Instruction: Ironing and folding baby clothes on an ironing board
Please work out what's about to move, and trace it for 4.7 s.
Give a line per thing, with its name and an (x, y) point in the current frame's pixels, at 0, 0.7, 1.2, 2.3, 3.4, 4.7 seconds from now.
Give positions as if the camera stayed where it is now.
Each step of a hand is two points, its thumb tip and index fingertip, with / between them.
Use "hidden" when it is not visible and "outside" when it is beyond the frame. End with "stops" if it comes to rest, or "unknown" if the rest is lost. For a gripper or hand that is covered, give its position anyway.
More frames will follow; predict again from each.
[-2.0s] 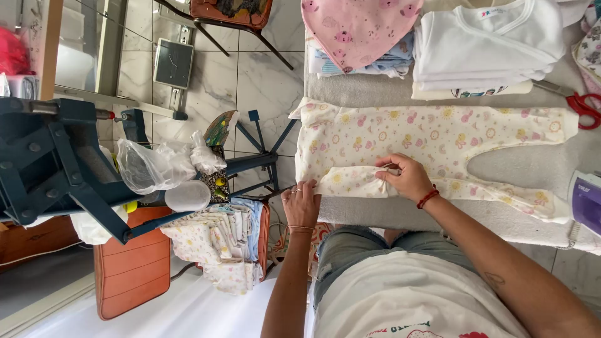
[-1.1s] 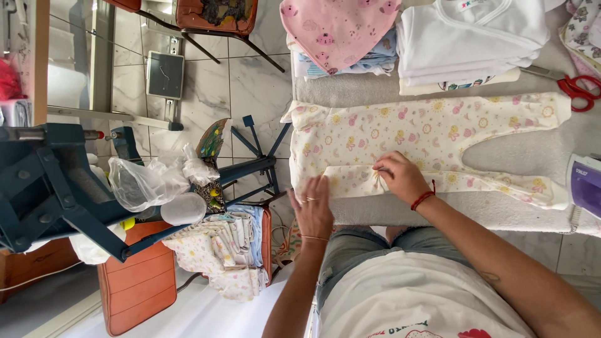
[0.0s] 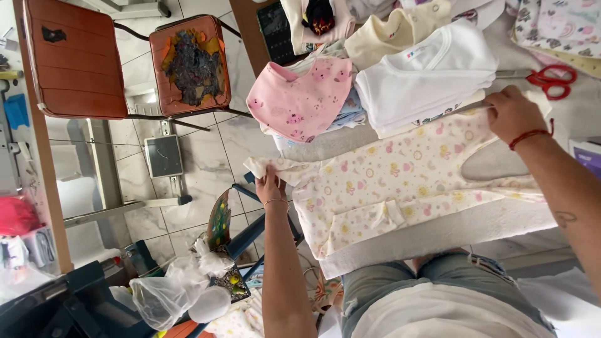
cream patterned baby sleepsuit: (390, 178) (420, 191) (417, 185) (430, 179) (443, 176) (374, 197)
left hand: (270, 167)/(267, 171) (313, 234)/(310, 230) (350, 219)/(338, 192) (399, 180)/(398, 165) (465, 144)/(502, 143) (324, 228)/(309, 229)
right hand: (492, 111)/(486, 103) (492, 164)/(482, 155) (362, 199)/(357, 186) (523, 193)/(529, 190) (498, 189)/(508, 191) (361, 213)/(355, 188)

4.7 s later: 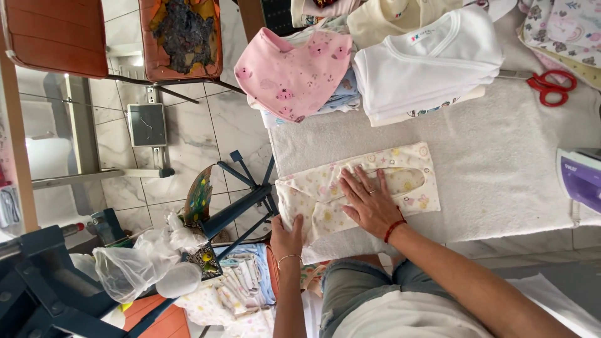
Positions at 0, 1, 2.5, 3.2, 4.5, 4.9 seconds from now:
cream patterned baby sleepsuit: (357, 191) (398, 182) (394, 183) (396, 193) (396, 193) (385, 194)
purple and white iron: (582, 180) (582, 180) (582, 180) (582, 180) (582, 180) outside
left hand: (303, 216)/(288, 216) (383, 160)/(374, 139) (350, 189)/(350, 187) (357, 212)/(352, 213) (388, 205)/(395, 195) (395, 202)/(383, 172)
right hand: (341, 206)/(338, 180) (416, 209)/(432, 203) (437, 193)/(442, 204) (431, 216)/(442, 206) (528, 226)/(538, 238) outside

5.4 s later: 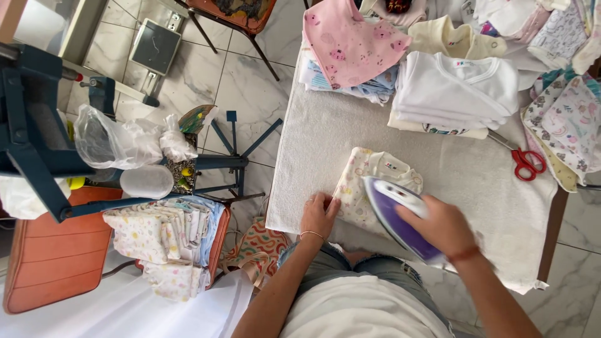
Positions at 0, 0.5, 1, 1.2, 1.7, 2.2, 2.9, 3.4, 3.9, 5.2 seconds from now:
cream patterned baby sleepsuit: (371, 188) (371, 188) (371, 188) (371, 188) (371, 188) (371, 188) (380, 197) (365, 206) (363, 204) (306, 236)
purple and white iron: (408, 218) (433, 229) (380, 207) (378, 219) (382, 216) (376, 206) (531, 209) (519, 237) (509, 233) (509, 233)
left hand: (339, 201)/(330, 203) (338, 200)/(329, 203) (333, 198)/(327, 202) (333, 200)/(327, 203) (331, 198)/(326, 201) (333, 198)/(329, 200) (363, 190)/(354, 189) (342, 211)/(329, 203) (338, 211)/(324, 206) (268, 253)/(279, 237)
right hand: (397, 207)/(419, 214) (421, 217)/(444, 226) (371, 201)/(396, 205) (366, 220)/(392, 218) (374, 217)/(398, 215) (364, 204)/(390, 206) (516, 236)/(538, 216) (485, 259)/(513, 267) (389, 174)/(399, 173) (322, 236)/(323, 225)

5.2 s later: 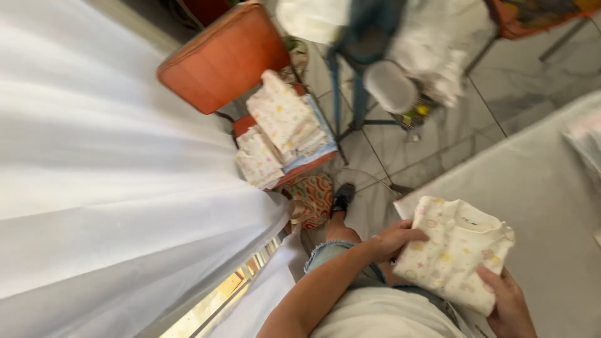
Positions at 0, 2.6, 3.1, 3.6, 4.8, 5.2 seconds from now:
cream patterned baby sleepsuit: (455, 252) hidden hidden hidden (283, 102) (283, 102)
cream patterned baby sleepsuit: hidden outside hidden (545, 253) outside outside
left hand: (429, 237)/(433, 230) outside unknown

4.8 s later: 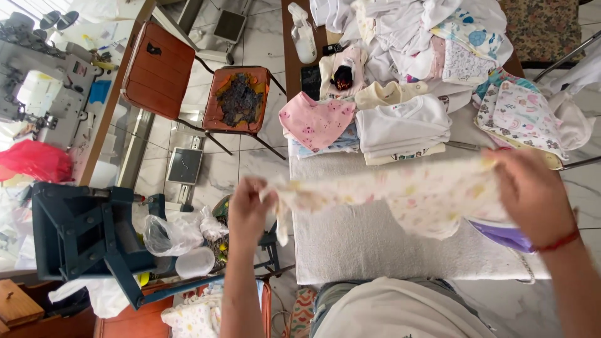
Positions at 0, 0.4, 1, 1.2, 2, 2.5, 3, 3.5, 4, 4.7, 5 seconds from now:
purple and white iron: (502, 235) (502, 235) (502, 235) (502, 235) (520, 221) (589, 260) (441, 256) (401, 199) (381, 226) (347, 242) (319, 240)
cream patterned baby sleepsuit: (404, 192) (398, 182) (378, 216) (378, 216) (388, 233) (379, 239) (382, 233) (382, 233) (382, 233) (382, 215) (388, 216)
left hand: (273, 195)/(266, 195) (239, 190)/(237, 192) (317, 242)/(302, 241) (317, 232)/(304, 232) (393, 198)/(392, 197) (449, 183)/(447, 178) (414, 180)/(440, 170) (341, 185)/(331, 181) (337, 185)/(330, 181) (290, 264)/(288, 268) (291, 273)/(295, 280)

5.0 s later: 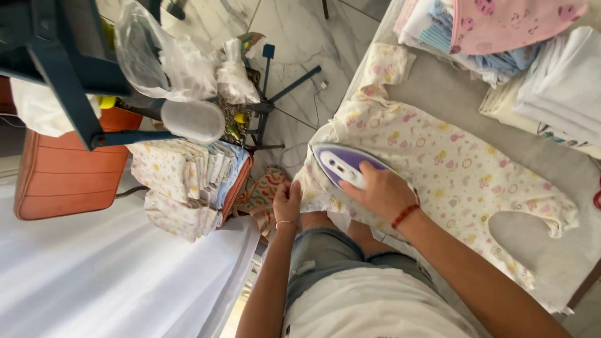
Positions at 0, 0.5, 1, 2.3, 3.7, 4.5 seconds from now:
purple and white iron: (357, 174) (460, 180) (342, 184) (448, 210) (374, 205) (470, 182)
cream patterned baby sleepsuit: (423, 171) (415, 178) (428, 173) (412, 177) (434, 192) (445, 188)
left hand: (297, 184)/(296, 191) (278, 213)/(275, 216) (306, 197)/(301, 200) (306, 197)/(301, 202) (307, 195)/(303, 199) (303, 181)/(298, 181)
right hand: (343, 189)/(366, 183) (447, 181)/(467, 192) (326, 198)/(349, 190) (451, 218)/(463, 207) (355, 219)/(376, 216) (465, 169)/(472, 186)

